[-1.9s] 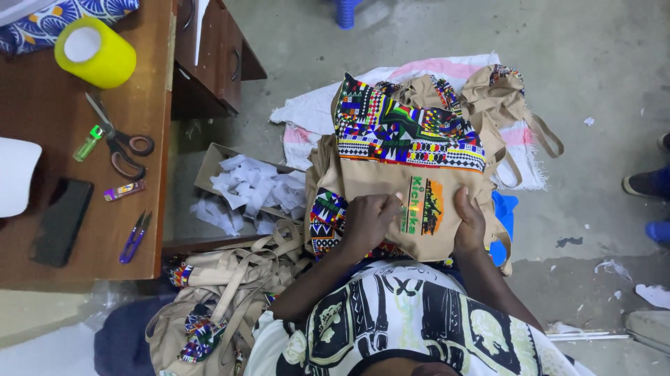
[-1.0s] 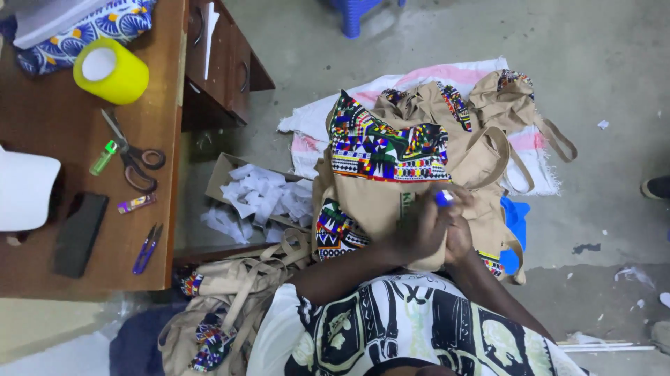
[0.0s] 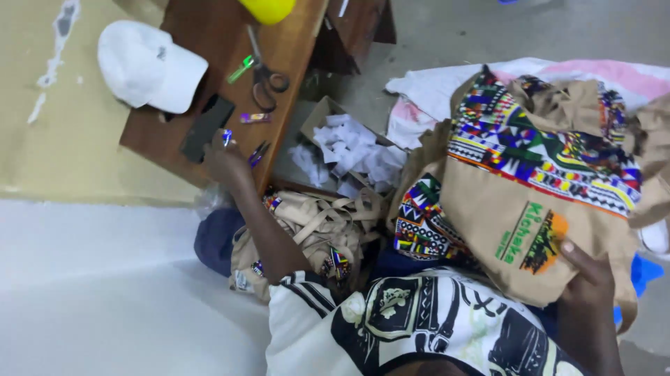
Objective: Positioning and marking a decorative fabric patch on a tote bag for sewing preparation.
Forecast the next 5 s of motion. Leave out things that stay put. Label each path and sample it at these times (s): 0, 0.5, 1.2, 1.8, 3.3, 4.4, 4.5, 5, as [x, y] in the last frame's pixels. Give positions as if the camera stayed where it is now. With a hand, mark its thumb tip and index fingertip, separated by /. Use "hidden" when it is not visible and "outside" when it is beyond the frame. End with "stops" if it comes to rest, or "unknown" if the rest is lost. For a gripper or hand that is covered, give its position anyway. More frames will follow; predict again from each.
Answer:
blue lighter: [226, 139] [237, 149] stops
purple thread snips: [259, 155] [345, 174] [521, 214] [535, 214] [533, 234] [528, 220] [539, 226] [533, 254]
beige tote bag with blue-green patterned panel: [529, 190] [534, 197] [508, 196] [494, 199] [496, 196] [519, 197] stops
left hand: [229, 145]/[217, 133] [276, 162]/[265, 151] [494, 225]/[517, 213] [505, 230]/[525, 215] [507, 239]/[522, 222] [507, 236]/[512, 207] [508, 240]/[514, 203] [496, 258]/[516, 242]
right hand: [568, 236]/[561, 203] [565, 240]/[565, 223] [541, 252]/[551, 215] [537, 267]/[545, 239] [535, 254]/[543, 233] [538, 248]/[554, 214] [547, 245]/[558, 215] [576, 225]/[548, 220]

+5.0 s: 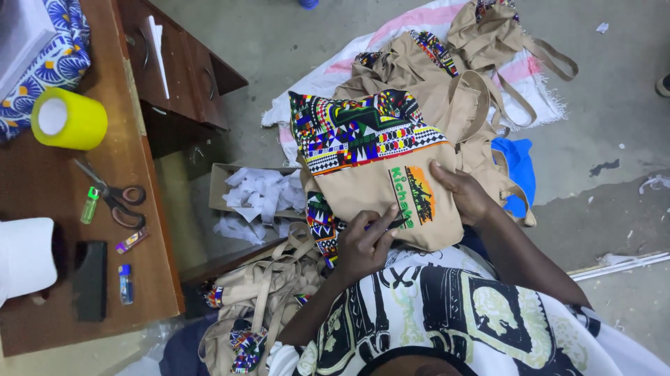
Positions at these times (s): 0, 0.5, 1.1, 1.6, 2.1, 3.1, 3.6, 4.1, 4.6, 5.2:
beige tote bag with blue-green patterned panel: [379, 167] [379, 167] [381, 168] [382, 169] [409, 200] [392, 145] [392, 140] [386, 145] [380, 155] [378, 207]
beige tote bag with red multicolor patterned panel: [389, 71] [389, 71] [389, 71] [389, 71] [389, 71] [389, 71] [391, 72] [363, 31] [367, 34] [284, 139]
left hand: [392, 229]/[396, 207] [396, 228]/[400, 206] [392, 224]/[399, 209] [371, 200]/[376, 185] [333, 217]/[337, 197] [363, 126]/[369, 118] [363, 128]/[370, 115] [358, 130]/[365, 113] [347, 135]/[354, 121] [291, 176]/[263, 171]
right hand: [426, 166]/[410, 172] [426, 165]/[409, 173] [428, 167]/[408, 173] [423, 185]/[412, 172] [470, 184]/[488, 139] [437, 87]/[445, 90] [393, 109]/[393, 107] [364, 48]/[358, 47] [386, 60]/[382, 64] [495, 134]/[476, 134]

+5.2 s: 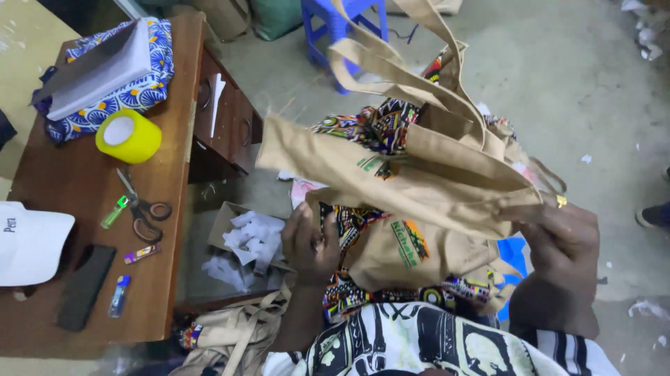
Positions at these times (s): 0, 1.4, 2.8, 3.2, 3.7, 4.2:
purple thread snips: hidden [372, 273] [367, 252] [363, 253] [380, 260] [373, 248]
beige tote bag with red multicolor patterned panel: [403, 172] [392, 227] [398, 225] stops
left hand: [331, 216]/[314, 205] [382, 272]/[388, 265] [376, 250]/[377, 247] [373, 249]/[376, 248] [394, 258]/[391, 244] [390, 251]/[390, 258]
right hand: [515, 212]/[499, 210] [391, 246]/[391, 212] [402, 271]/[415, 268] [403, 267]/[397, 259] [410, 257]/[423, 254] [415, 249]/[415, 232]

